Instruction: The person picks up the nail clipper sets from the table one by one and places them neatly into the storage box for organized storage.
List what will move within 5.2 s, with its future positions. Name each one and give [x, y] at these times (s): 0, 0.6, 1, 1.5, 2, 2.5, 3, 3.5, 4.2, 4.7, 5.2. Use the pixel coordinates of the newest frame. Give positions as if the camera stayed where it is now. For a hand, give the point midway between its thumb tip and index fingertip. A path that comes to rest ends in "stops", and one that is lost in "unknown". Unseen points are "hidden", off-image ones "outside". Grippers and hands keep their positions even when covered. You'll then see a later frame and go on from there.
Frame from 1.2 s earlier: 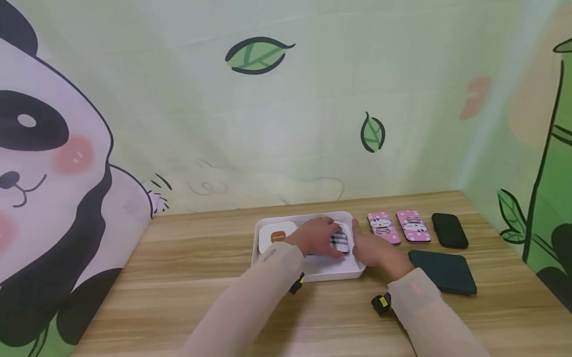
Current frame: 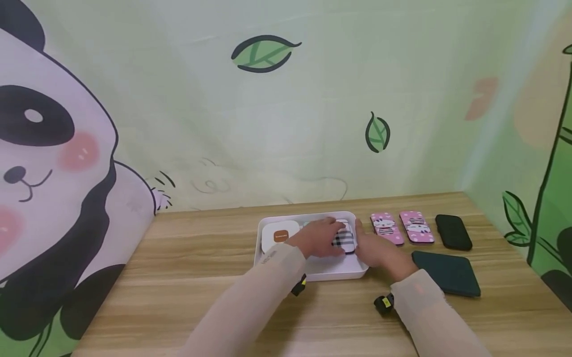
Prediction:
left hand: [337, 234] [325, 217] [308, 210] [293, 211] [279, 216] [281, 222] [278, 232] [275, 233] [264, 210] [261, 219] [260, 228]
right hand: [347, 228] [347, 228] [347, 228] [347, 227] [347, 227] [335, 204] [329, 227] [327, 232] [326, 228] stops

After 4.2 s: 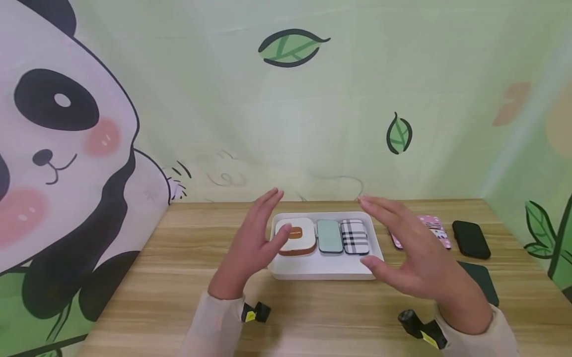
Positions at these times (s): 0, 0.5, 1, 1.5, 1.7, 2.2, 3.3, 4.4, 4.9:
large dark green case: [481, 280] [481, 280] [481, 280] [481, 280] [481, 280] [481, 280] [481, 280] [448, 280] [429, 259]
left hand: [284, 206] [276, 215] [274, 224] stops
right hand: [354, 228] [355, 227] [352, 225] [348, 227] [342, 229] [342, 224] [404, 245] [426, 269] [410, 250]

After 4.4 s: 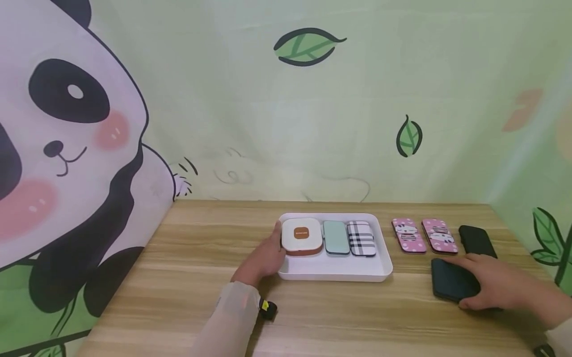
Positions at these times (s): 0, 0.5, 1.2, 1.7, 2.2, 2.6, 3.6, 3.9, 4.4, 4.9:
large dark green case: [465, 283] [448, 261] [384, 243] [345, 235] [330, 233] [313, 233] [301, 230] stops
right hand: [433, 273] [418, 253] [367, 240] [333, 233] [319, 230] [304, 230] [290, 228] [290, 227] [295, 223] [314, 213]

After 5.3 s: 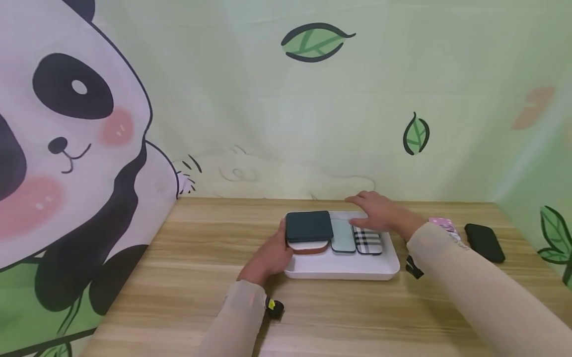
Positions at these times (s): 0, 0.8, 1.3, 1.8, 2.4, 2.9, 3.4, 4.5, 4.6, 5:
black nail clipper case: [484, 242] [484, 242] [484, 242] [484, 242] [484, 241] [483, 240] [482, 240] [442, 215] [436, 214] [417, 212]
right hand: [339, 208] [390, 206] [428, 211] [455, 222] [458, 231] [458, 232] [461, 232] [421, 210] [416, 209] [398, 208]

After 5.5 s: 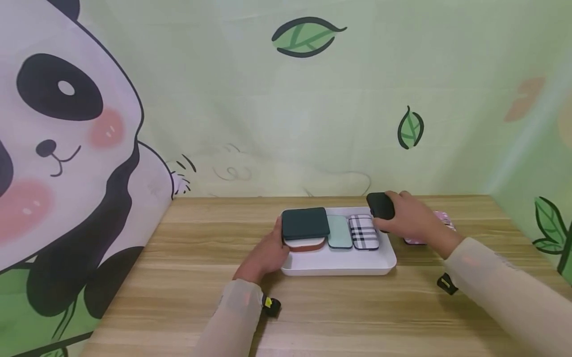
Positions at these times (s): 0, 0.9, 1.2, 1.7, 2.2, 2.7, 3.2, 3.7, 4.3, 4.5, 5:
black nail clipper case: [382, 209] [362, 221] [360, 226] [359, 228] [361, 229] [362, 229] [373, 233] stops
right hand: [369, 206] [351, 215] [349, 220] [351, 228] [351, 229] [351, 226] [370, 210] [413, 213] [432, 219] [437, 213] [421, 219]

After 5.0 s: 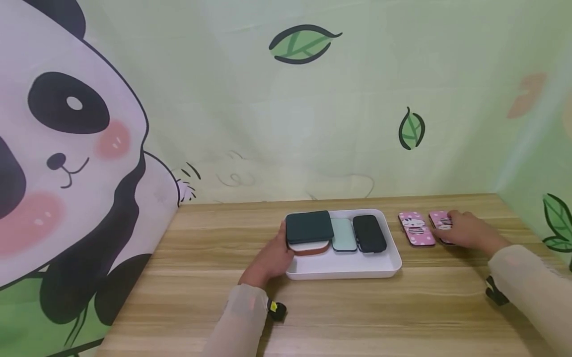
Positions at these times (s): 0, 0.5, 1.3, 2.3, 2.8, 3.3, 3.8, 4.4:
pink cartoon nail clipper case: [445, 227] [443, 222] [411, 211] [354, 220] [346, 226] [341, 230] stops
right hand: [427, 219] [426, 219] [394, 208] [343, 215] [337, 222] [334, 228] [334, 236] [334, 237]

